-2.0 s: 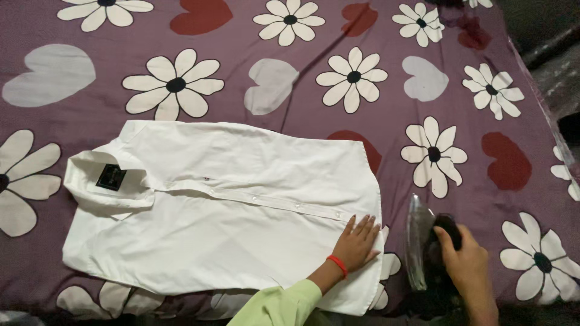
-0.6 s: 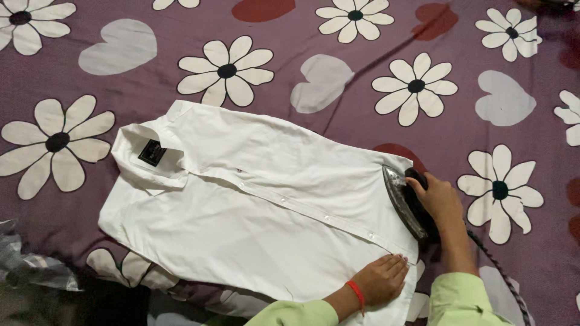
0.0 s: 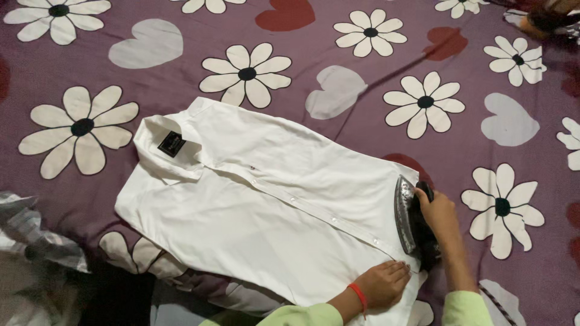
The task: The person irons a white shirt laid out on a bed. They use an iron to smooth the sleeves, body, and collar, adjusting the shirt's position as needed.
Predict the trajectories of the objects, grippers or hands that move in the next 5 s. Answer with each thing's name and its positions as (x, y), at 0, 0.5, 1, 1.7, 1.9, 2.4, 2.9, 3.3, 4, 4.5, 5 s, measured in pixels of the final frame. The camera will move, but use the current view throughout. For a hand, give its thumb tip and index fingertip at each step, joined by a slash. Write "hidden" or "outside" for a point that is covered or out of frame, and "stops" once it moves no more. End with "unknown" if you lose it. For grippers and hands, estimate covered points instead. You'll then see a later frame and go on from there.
black corded clothes iron: (413, 218) (408, 199) (408, 234) (411, 194) (408, 206) (386, 236) (386, 213) (389, 214) (394, 204) (391, 194) (400, 209)
left hand: (400, 289)/(408, 274) (393, 288)/(402, 272) (391, 296)/(400, 280) (392, 289)/(397, 276) (388, 291)/(395, 272) (393, 286)/(386, 262) (389, 289)/(386, 267) (391, 286)/(390, 267) (390, 283)/(389, 263) (386, 286)/(387, 260) (389, 285)/(385, 257)
right hand: (416, 187)/(426, 194) (414, 169)/(428, 180) (414, 200)/(428, 212) (418, 167)/(430, 177) (407, 187)/(415, 185) (381, 222)/(391, 215) (381, 197)/(393, 188) (385, 193)/(394, 190) (393, 174)/(401, 180) (395, 165)/(407, 169) (407, 181)/(417, 189)

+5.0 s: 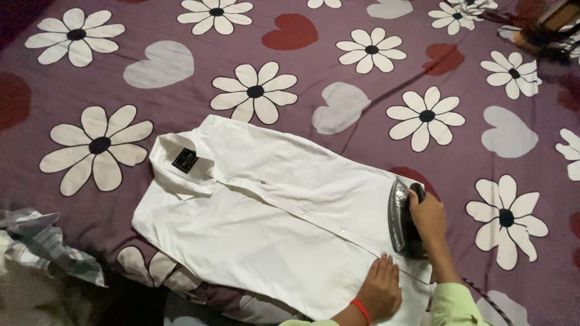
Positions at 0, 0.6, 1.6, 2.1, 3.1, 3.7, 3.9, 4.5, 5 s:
black corded clothes iron: (406, 218) (409, 230) (410, 200) (375, 221) (359, 189) (365, 193) (371, 202) (378, 205) (378, 204)
left hand: (399, 293)/(394, 265) (397, 292)/(396, 268) (400, 279)/(395, 253) (359, 248)/(353, 226) (355, 252)/(348, 228) (349, 250)/(347, 229) stops
right hand: (411, 191)/(422, 199) (416, 205)/(429, 211) (414, 193)/(422, 185) (370, 214)/(375, 203) (355, 172)/(365, 167) (363, 172)/(376, 175) (368, 179)/(381, 183) (378, 183)/(393, 188) (377, 187)/(393, 188)

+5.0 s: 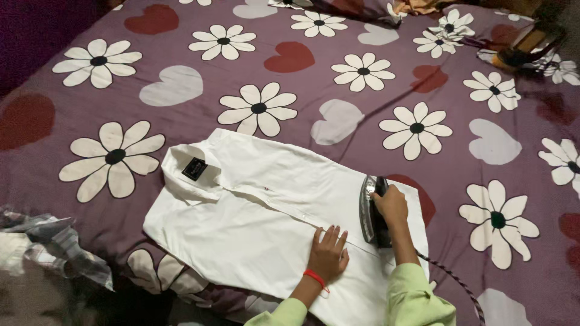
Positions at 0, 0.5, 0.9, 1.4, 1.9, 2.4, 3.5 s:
black corded clothes iron: (374, 211) (378, 212) (375, 213) (382, 212) (388, 213) (394, 222) (407, 213)
left hand: (345, 251)/(345, 232) (343, 252)/(344, 234) (340, 249)/(343, 232) (336, 243)/(342, 226) (335, 242)/(338, 226) (332, 242)/(335, 226) (329, 238)/(332, 224)
right hand: (372, 194)/(387, 195) (377, 194)/(392, 193) (371, 201)/(389, 196) (378, 199)/(397, 195) (386, 199)/(409, 193) (391, 208)/(416, 204) (402, 198)/(424, 197)

